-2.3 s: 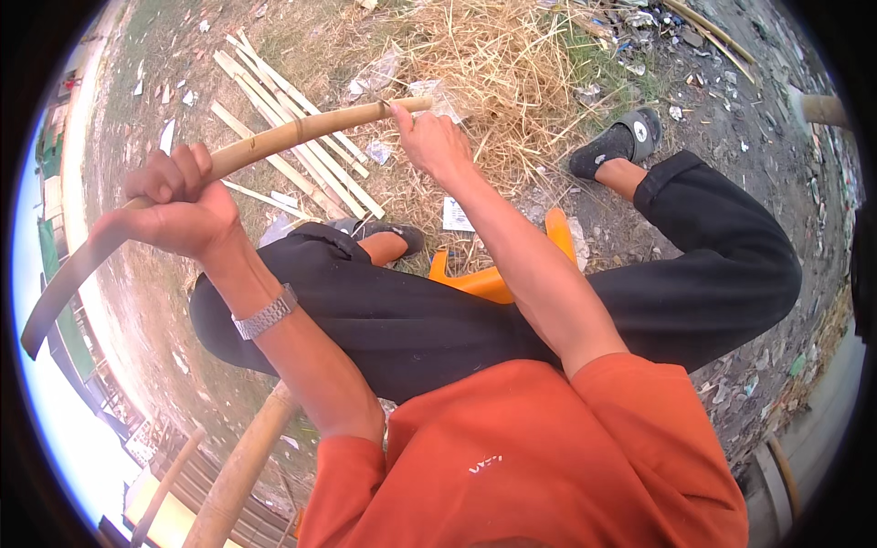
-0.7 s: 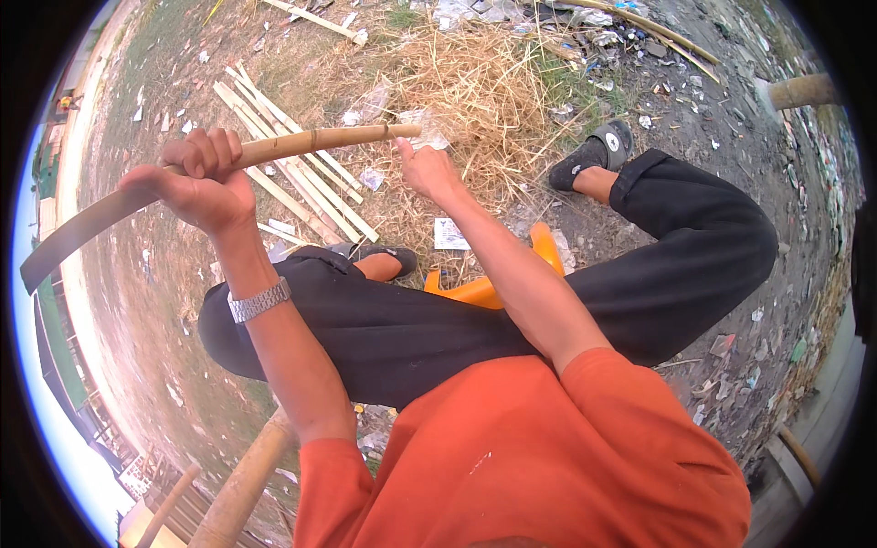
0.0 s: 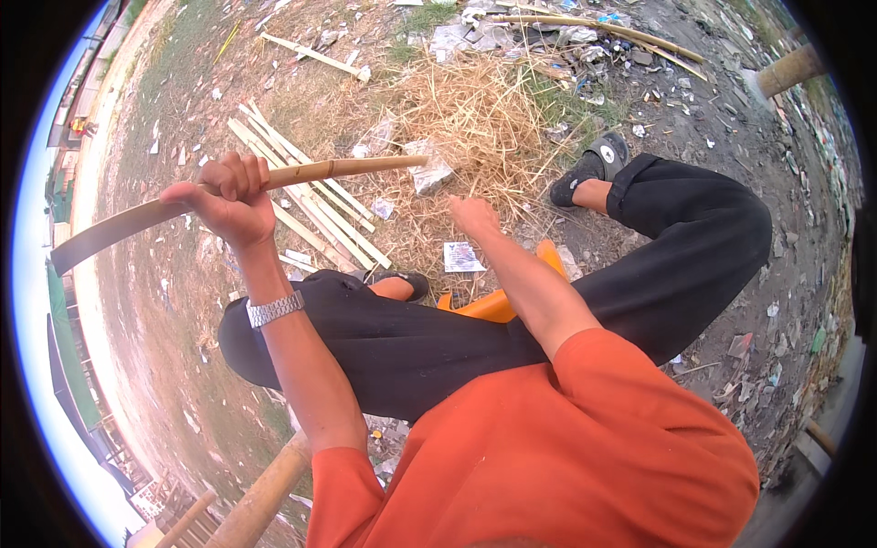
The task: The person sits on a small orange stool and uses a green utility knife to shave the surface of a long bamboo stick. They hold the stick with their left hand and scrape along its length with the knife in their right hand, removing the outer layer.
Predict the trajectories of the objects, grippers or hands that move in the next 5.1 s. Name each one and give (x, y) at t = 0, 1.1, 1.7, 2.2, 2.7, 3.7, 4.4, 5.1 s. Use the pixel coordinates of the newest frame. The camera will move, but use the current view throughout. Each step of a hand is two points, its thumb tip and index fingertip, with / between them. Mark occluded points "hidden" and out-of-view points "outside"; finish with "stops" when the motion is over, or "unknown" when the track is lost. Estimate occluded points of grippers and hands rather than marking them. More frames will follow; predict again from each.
green utility knife: (451, 199) (414, 171) (438, 173) (410, 160) (430, 173) (419, 171) (415, 167) (432, 167)
left hand: (159, 201)/(224, 199) (146, 203)/(215, 194) (143, 205)/(211, 198) (150, 181)/(214, 190) (152, 182)/(221, 182) (145, 199)/(217, 192) (146, 202)/(218, 197) (158, 200)/(227, 200)
right hand: (450, 192)/(467, 208) (423, 172)/(437, 197) (443, 174)/(455, 187) (413, 159)/(423, 193) (429, 172)/(441, 195) (427, 174)/(443, 196) (422, 161)/(437, 192) (437, 167)/(448, 191)

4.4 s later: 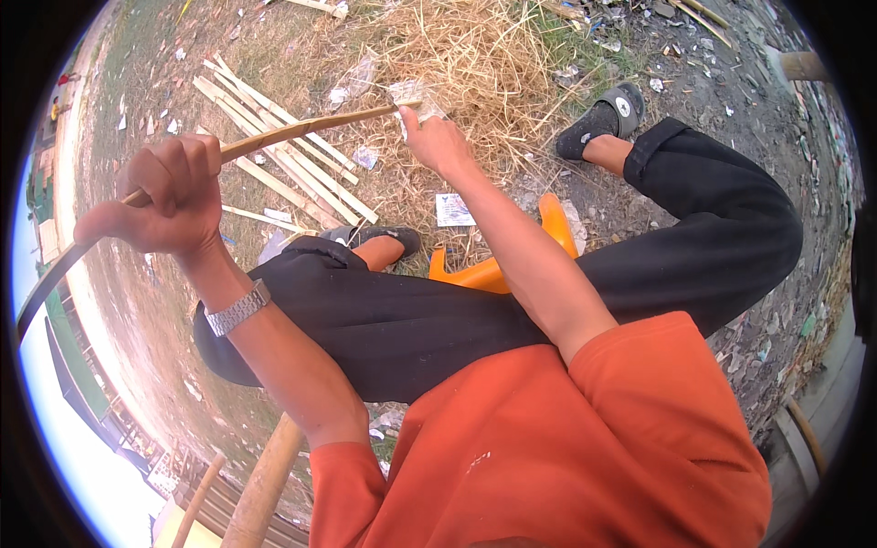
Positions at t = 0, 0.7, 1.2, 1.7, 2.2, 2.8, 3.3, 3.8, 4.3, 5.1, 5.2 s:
long bamboo strip: (244, 147) (244, 154) (235, 153) (237, 157) (232, 149) (227, 134) (222, 163) (215, 168) (207, 175) (237, 148) (245, 143)
green utility knife: (400, 115) (420, 112) (432, 114) (386, 124) (425, 126) (416, 120) (404, 117) (405, 115) (410, 117) (419, 126) (424, 119)
left hand: (80, 248)/(155, 210) (92, 239)/(167, 209) (89, 218)/(161, 203) (103, 176)/(165, 200) (105, 156)/(162, 188) (128, 141)/(181, 176) (157, 146)/(196, 197) (154, 132)/(192, 191) (144, 136)/(190, 187) (118, 165)/(171, 199) (115, 168)/(176, 199)
right hand: (408, 108)/(426, 142) (425, 113)/(438, 138) (438, 114)/(449, 137) (388, 124)/(411, 158) (425, 131)/(436, 166) (417, 122)/(432, 155) (407, 122)/(424, 149) (410, 123)/(428, 149) (415, 126)/(432, 153) (420, 126)/(433, 152) (425, 119)/(439, 145)

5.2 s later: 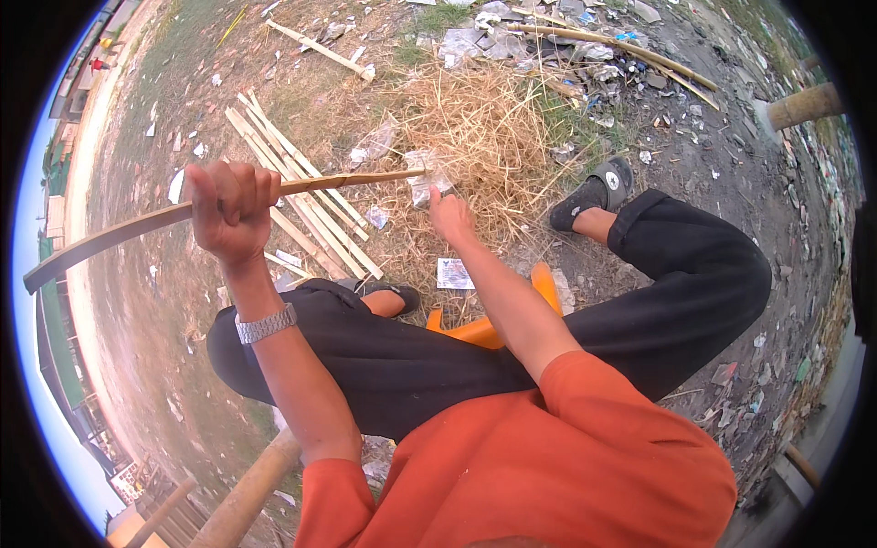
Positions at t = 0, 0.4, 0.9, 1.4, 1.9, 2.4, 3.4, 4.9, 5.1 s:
long bamboo strip: (293, 186) (273, 181) (278, 186) (284, 189) (290, 191) (289, 178) stops
green utility knife: (433, 186) (429, 168) (387, 181) (416, 190) (407, 187) (436, 185) (435, 199) (445, 203) (418, 195)
left hand: (181, 174)/(226, 218) (162, 164)/(202, 205) (165, 165)/(207, 209) unknown
right hand: (433, 187)/(444, 211) (434, 168)/(440, 204) (391, 184)/(406, 222) (418, 187)/(429, 223) (413, 190)/(426, 226) (438, 184)/(439, 215) (438, 199)/(443, 225) (448, 209)/(454, 233) (423, 196)/(427, 224)

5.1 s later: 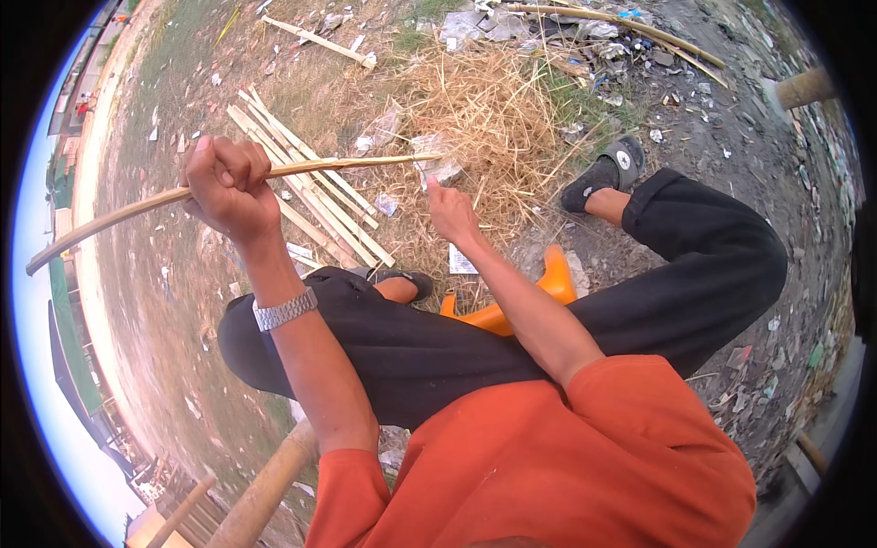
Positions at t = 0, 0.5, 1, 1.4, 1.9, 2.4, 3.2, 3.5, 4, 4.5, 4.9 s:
long bamboo strip: (288, 169) (289, 169) (280, 176) (276, 182) (282, 183) (285, 181) (277, 176) (264, 183) (274, 180) (285, 202) (284, 192)
green utility knife: (426, 179) (438, 172) (448, 173) (407, 162) (411, 179) (417, 180) (399, 174) (395, 172) (402, 166) (424, 177) (411, 168)
left hand: (200, 144)/(216, 185) (199, 143)/(215, 187) (195, 156)/(208, 195) (197, 155)/(213, 196) (203, 152)/(219, 194) (204, 151)/(227, 188) (200, 143)/(230, 179) (218, 139)/(250, 173) (239, 124)/(268, 160) (225, 143)/(256, 174) (209, 145)/(239, 184)
right hand: (432, 180)/(437, 209) (441, 171)/(450, 197) (450, 172)/(462, 191) (410, 166)/(421, 200) (414, 178)/(427, 215) (419, 178)/(430, 214) (402, 179)/(415, 215) (398, 178)/(413, 210) (405, 171)/(420, 206) (426, 181)/(438, 212) (415, 176)/(427, 206)

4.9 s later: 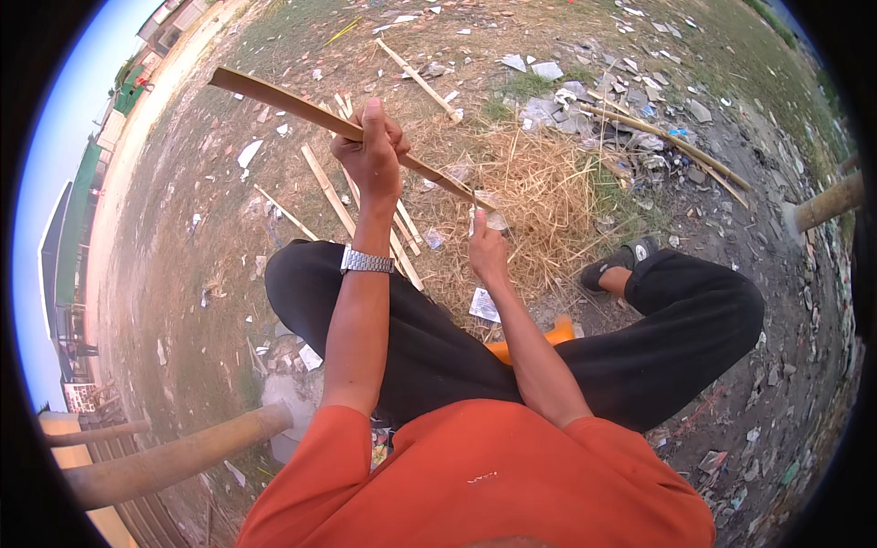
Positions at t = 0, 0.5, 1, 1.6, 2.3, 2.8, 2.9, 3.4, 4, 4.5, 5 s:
long bamboo strip: (408, 162) (408, 159) (413, 159) (409, 152) (418, 149) (439, 135) (439, 137) (453, 152) (427, 149) (410, 164) (419, 165)
green utility knife: (477, 207) (480, 221) (477, 213) (489, 216) (497, 223) (510, 220) (514, 207) (498, 198) (476, 185) (472, 205) (464, 213)
left hand: (374, 101)/(379, 139) (368, 100)/(371, 140) (369, 99)/(375, 140) (363, 95)/(364, 136) (376, 88)/(378, 130) (456, 98)/(435, 117) (465, 111)/(439, 123) (466, 192)/(470, 159) (445, 127)/(423, 97) (360, 97)/(361, 141) (375, 106)/(373, 144)
right hand: (479, 212)/(476, 243) (485, 224)/(481, 255) (482, 218)/(475, 248) (492, 222)/(487, 247) (499, 223)/(500, 244) (510, 216)/(519, 230) (504, 204)/(517, 208) (475, 193)/(476, 191) (467, 191)/(471, 190) (475, 216)/(481, 229) (464, 223)/(473, 235)

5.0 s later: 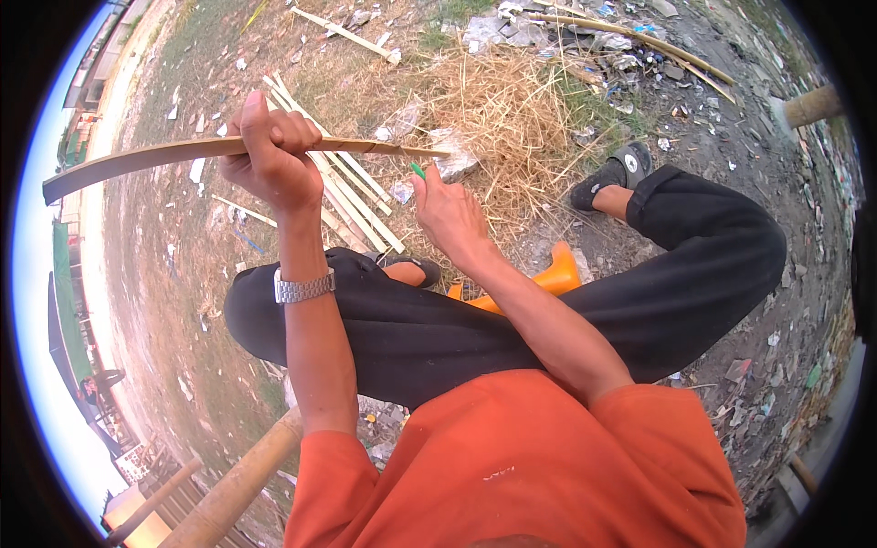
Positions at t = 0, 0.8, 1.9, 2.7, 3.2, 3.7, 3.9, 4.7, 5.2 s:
long bamboo strip: (330, 144) (336, 149) (341, 132) (333, 136) (359, 125) (331, 133) (336, 139) (345, 143) (350, 146)
green utility knife: (415, 169) (451, 178) (448, 162) (467, 170) (477, 175) (424, 139) (417, 169) (437, 173) (460, 182)
left hand: (254, 99)/(268, 142) (258, 102)/(272, 149) (257, 91)/(268, 136) (250, 98)/(263, 143) (270, 77)/(279, 128) (252, 98)/(257, 142) (262, 102)/(263, 145) unknown
right hand: (417, 180)/(433, 189) (449, 184)/(459, 191) (450, 172)/(460, 181) (469, 177)/(477, 188) (478, 179)/(485, 190) (437, 141)/(442, 178) (429, 169)/(434, 208) (442, 177)/(448, 211) (459, 180)/(463, 211)

